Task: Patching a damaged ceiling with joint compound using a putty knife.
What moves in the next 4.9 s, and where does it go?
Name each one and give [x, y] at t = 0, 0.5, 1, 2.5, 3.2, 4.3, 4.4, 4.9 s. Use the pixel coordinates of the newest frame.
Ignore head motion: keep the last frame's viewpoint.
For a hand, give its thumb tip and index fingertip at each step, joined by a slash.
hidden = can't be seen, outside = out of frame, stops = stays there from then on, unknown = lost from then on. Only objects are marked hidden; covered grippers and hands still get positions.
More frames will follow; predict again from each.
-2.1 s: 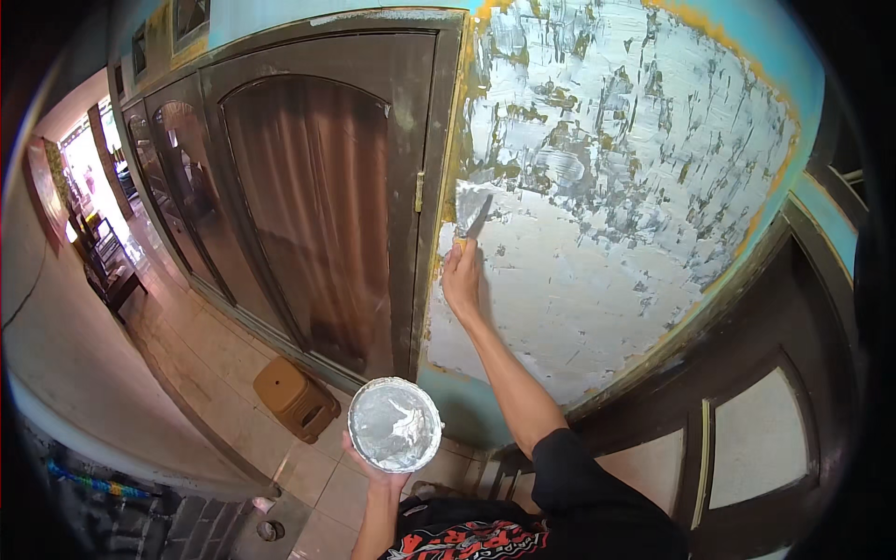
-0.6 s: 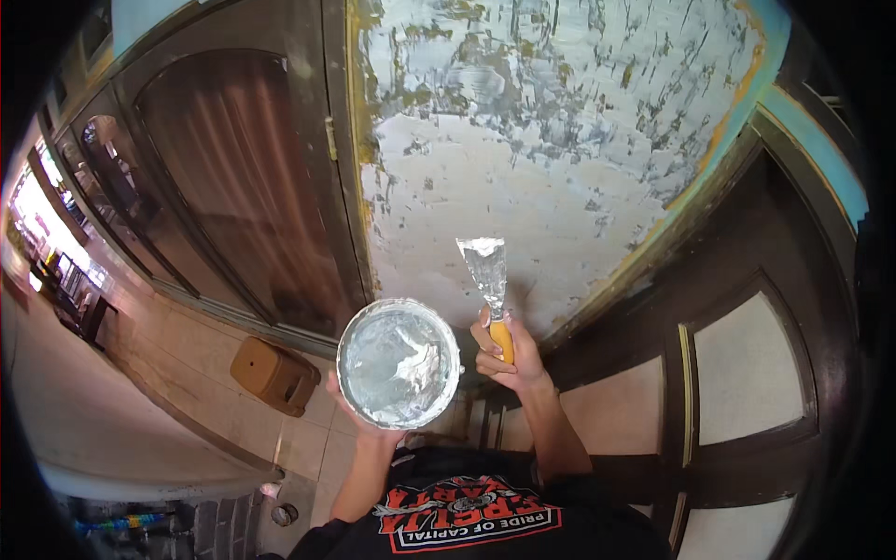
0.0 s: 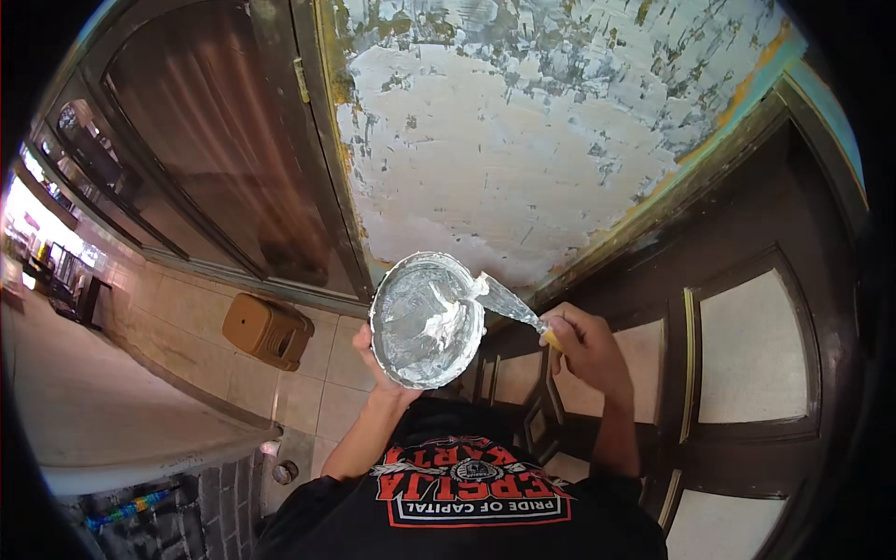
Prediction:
round tub of white joint compound: [427, 321] [429, 332] [439, 333] [442, 320] [445, 324] [448, 324] [453, 323] [446, 328]
putty knife with yellow handle: [521, 311] [509, 328] [483, 333] [493, 318] [513, 317] [497, 330] [498, 326] [519, 318]
left hand: [351, 320]/[409, 291] [368, 331]/[416, 300] [396, 337]/[439, 310] [377, 322]/[428, 291] [379, 324]/[432, 293] [381, 323]/[435, 295] [386, 319]/[440, 291] [381, 323]/[433, 295]
right hand: [557, 319]/[547, 323] [533, 315]/[533, 327] [498, 320]/[494, 333] [513, 340]/[509, 328] [538, 326]/[533, 324] [517, 345]/[507, 330] [516, 346]/[509, 333] [553, 329]/[542, 318]

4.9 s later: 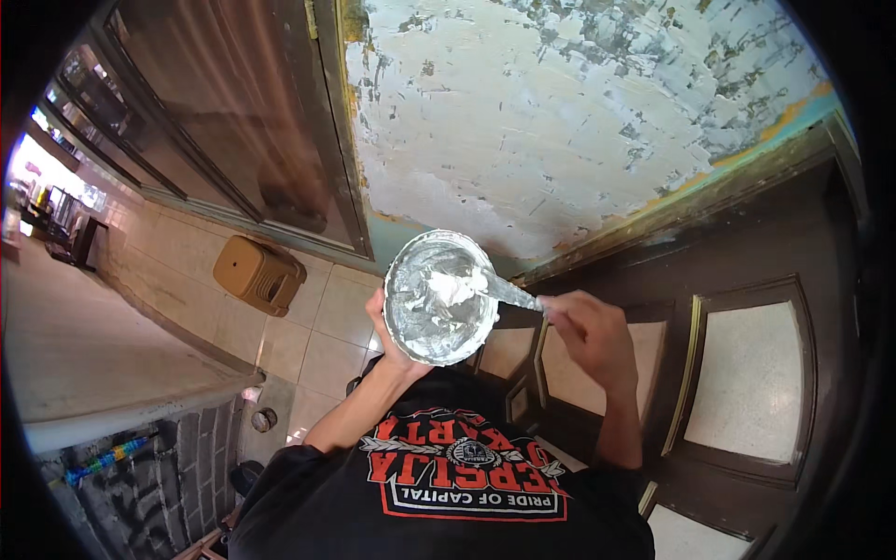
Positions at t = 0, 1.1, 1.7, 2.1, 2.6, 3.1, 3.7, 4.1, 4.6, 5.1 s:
round tub of white joint compound: [440, 297] hidden [467, 303] [469, 320] [447, 305] [451, 301] [439, 293] [442, 288] [448, 293] [443, 300]
putty knife with yellow handle: [521, 298] [495, 318] [494, 323] [532, 283] [532, 314] [507, 302] [506, 298] [509, 322] [513, 308] [537, 318]
right hand: [556, 316]/[546, 303] [534, 327]/[535, 325] [545, 331]/[552, 333] [562, 274]/[563, 270] [566, 318]/[555, 303] [533, 305]/[522, 293] [515, 319]/[510, 298] [542, 350]/[523, 334] [549, 338]/[533, 319] [571, 335]/[564, 315]

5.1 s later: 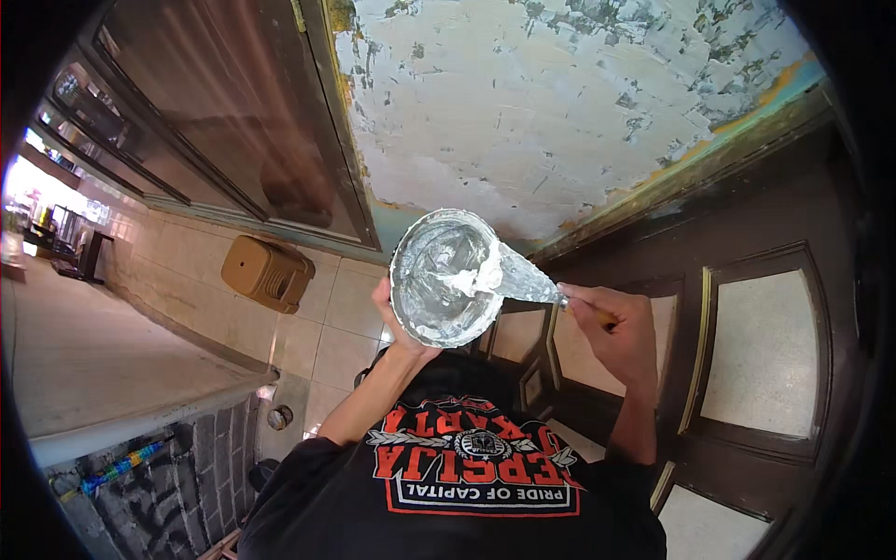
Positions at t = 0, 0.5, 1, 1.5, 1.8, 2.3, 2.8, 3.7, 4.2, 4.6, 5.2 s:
round tub of white joint compound: [447, 277] [442, 255] [436, 217] [395, 231] [368, 240] [369, 248] [367, 252] [401, 244] [401, 253] [433, 265] [479, 303]
putty knife with yellow handle: [542, 288] [535, 270] [563, 190] outside [518, 9] outside outside [483, 238] [520, 266] [563, 265] [573, 297]
left hand: [374, 273]/[434, 241] [366, 245]/[430, 217] [357, 206]/[432, 175] [320, 231]/[388, 190] [297, 248]/[356, 203] [297, 253]/[357, 210] [292, 257]/[356, 206] [318, 241]/[383, 201] [322, 245]/[386, 212] [353, 248]/[420, 222] [410, 258]/[481, 255]
right hand: [577, 304]/[569, 285] [562, 289]/[548, 272] [585, 224]/[554, 219] [558, 31]/[549, 23] [510, 36]/[496, 35] [499, 0]/[498, 9] [506, 2]/[509, 2] [507, 256]/[503, 228] [554, 282]/[548, 260] [583, 291]/[583, 269] [599, 305]/[594, 296]

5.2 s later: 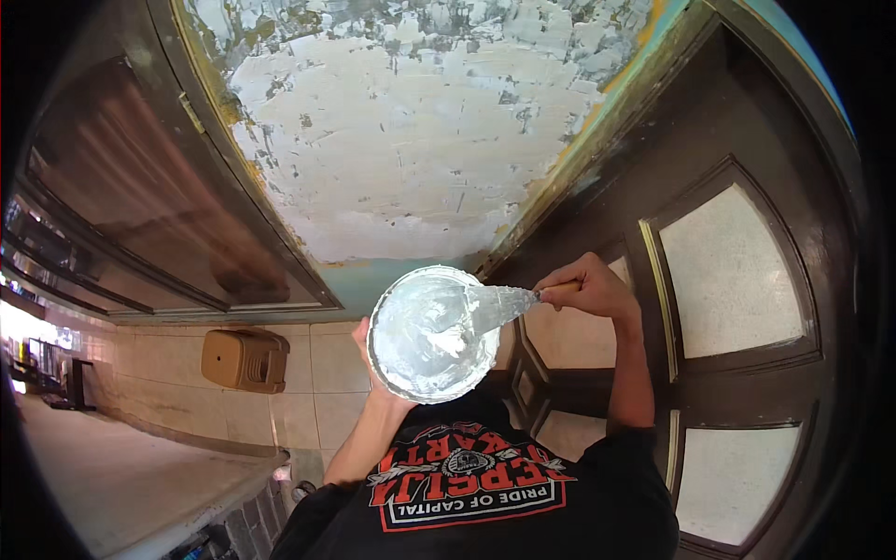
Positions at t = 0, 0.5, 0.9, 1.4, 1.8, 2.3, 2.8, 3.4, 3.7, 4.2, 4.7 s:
round tub of white joint compound: [433, 335] [416, 338] [380, 329] [346, 344] [344, 348] [343, 352] stops
putty knife with yellow handle: [518, 300] [554, 287] [448, 113] outside [345, 39] [347, 43] [344, 41] [319, 17] [327, 59] [367, 53] [364, 59]
left hand: [356, 315]/[421, 291] [332, 327]/[405, 289] [306, 330]/[358, 289] [277, 357]/[323, 308] unknown
right hand: [545, 298]/[538, 292] [574, 281]/[568, 285] [455, 144]/[444, 137] [350, 22]/[350, 26] [346, 63]/[347, 74] [348, 67]/[354, 66] [346, 70]/[351, 73] [328, 46]/[335, 54] [331, 84]/[340, 86] [367, 75]/[367, 86] [365, 86]/[365, 94]

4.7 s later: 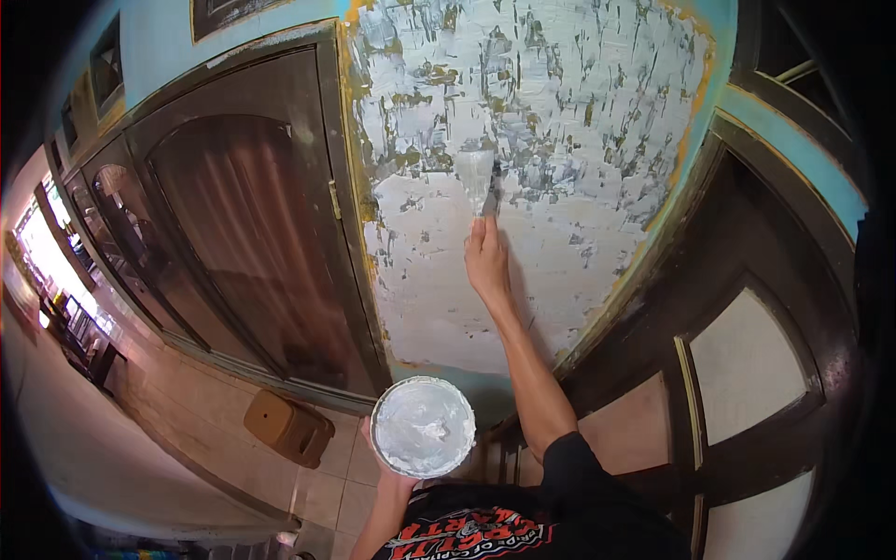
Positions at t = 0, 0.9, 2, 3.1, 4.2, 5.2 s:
round tub of white joint compound: [423, 427] [428, 422] [427, 418] [421, 403] [431, 380] [442, 396]
putty knife with yellow handle: [477, 197] [466, 192] [484, 194] [510, 284] [482, 423] [530, 416]
left hand: [362, 416]/[413, 392] [368, 411]/[417, 389] [370, 406]/[417, 384] [359, 397]/[404, 373] [374, 391]/[411, 357] [399, 424]/[431, 373]
right hand: [477, 220]/[474, 225] [467, 209]/[469, 207] [483, 220]/[481, 223] [519, 296]/[497, 304] [500, 445]/[505, 438] [545, 435]/[546, 424]

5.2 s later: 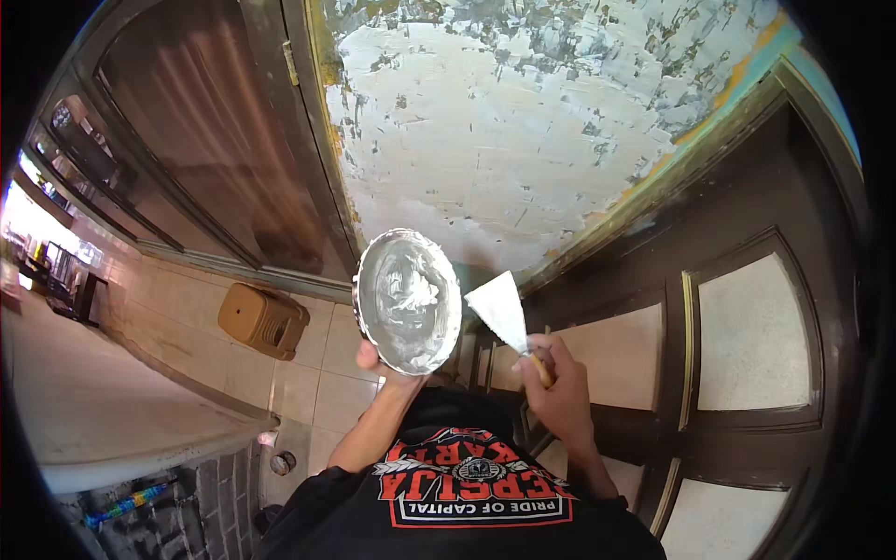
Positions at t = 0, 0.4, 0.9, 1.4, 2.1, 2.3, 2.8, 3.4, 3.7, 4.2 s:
round tub of white joint compound: [407, 301] hidden hidden hidden hidden [442, 300] [405, 298] [370, 315] [343, 329] [328, 339]
putty knife with yellow handle: [512, 332] [513, 334] [510, 321] [509, 310] [511, 303] [524, 306] [550, 236] [441, 84] [350, 83] [344, 75]
right hand: [527, 358]/[530, 344] [520, 367]/[529, 352] [516, 355]/[526, 337] [517, 342]/[526, 327] [514, 332]/[524, 321] [534, 326]/[536, 318] [560, 261]/[530, 250] [431, 116]/[434, 103] [349, 108]/[355, 102] [339, 95]/[346, 91]

